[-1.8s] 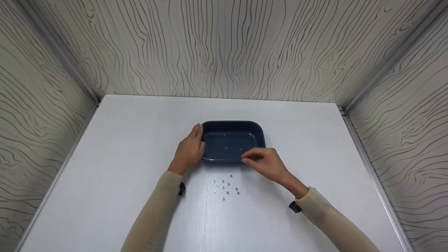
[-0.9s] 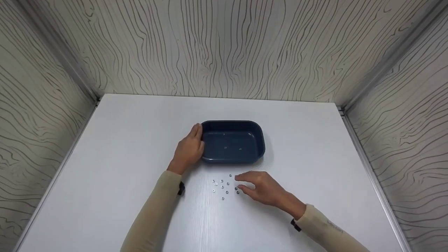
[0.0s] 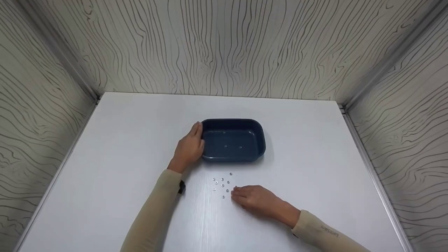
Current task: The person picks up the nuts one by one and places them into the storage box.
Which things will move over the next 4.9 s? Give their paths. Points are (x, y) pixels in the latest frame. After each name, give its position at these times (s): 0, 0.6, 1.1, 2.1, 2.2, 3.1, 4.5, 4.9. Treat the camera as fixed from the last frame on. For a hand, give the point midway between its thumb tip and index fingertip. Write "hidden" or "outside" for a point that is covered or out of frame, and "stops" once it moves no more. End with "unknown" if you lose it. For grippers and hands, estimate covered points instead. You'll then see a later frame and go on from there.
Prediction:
right hand: (241, 204) (244, 202) (246, 203) (247, 200) (247, 200) (247, 191) (250, 165) (250, 158)

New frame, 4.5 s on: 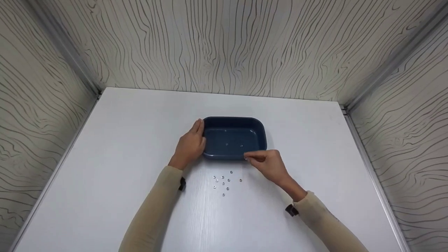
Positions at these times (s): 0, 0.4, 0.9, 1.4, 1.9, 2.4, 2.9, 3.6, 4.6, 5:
small silver nut: (246, 158) (245, 154) (244, 145) (242, 139) (243, 135) (225, 146) stops
right hand: (251, 164) (251, 156) (251, 148) (250, 141) (250, 138) (249, 139) (247, 145) (243, 165) (247, 187) (249, 188)

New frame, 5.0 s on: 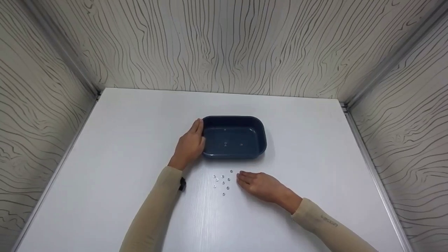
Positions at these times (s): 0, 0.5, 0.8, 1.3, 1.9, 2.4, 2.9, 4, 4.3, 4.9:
small silver nut: hidden hidden hidden hidden hidden (243, 171) (243, 167) (246, 147) (245, 141) (243, 131)
right hand: (249, 187) (249, 187) (249, 188) (249, 188) (251, 185) (253, 180) (251, 175) (252, 150) (252, 145) (249, 134)

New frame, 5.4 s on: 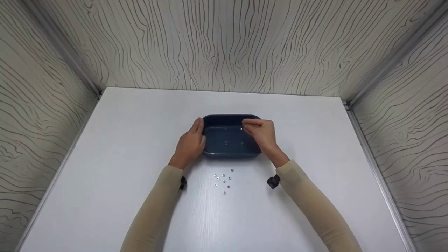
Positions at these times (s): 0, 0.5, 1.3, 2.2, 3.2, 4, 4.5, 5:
small silver nut: (242, 129) (237, 137) stops
right hand: (250, 129) (246, 134) (241, 158) (239, 182) (238, 181) (240, 180) (241, 179) (244, 176)

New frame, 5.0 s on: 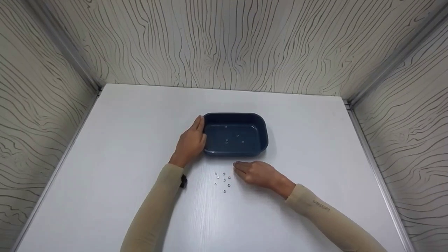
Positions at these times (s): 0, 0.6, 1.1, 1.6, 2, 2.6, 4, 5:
small silver nut: hidden (237, 162) (237, 158) (239, 151) (240, 147) (244, 140) (238, 141) (238, 141)
right hand: (244, 174) (248, 169) (246, 167) (246, 161) (247, 153) (249, 144) (251, 136) (246, 152)

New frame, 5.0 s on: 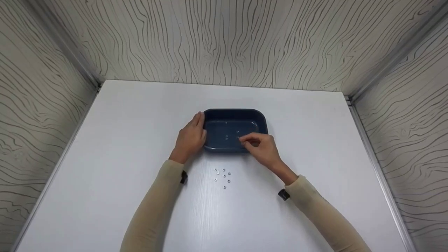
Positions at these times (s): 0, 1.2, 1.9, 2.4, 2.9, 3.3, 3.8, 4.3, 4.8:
small silver nut: (229, 174) (229, 174) hidden hidden hidden (230, 174) (230, 174) (230, 169) (232, 164)
right hand: (246, 148) (237, 173) (237, 184) (239, 184) (238, 185) (240, 183) (240, 182) (241, 175) (242, 172)

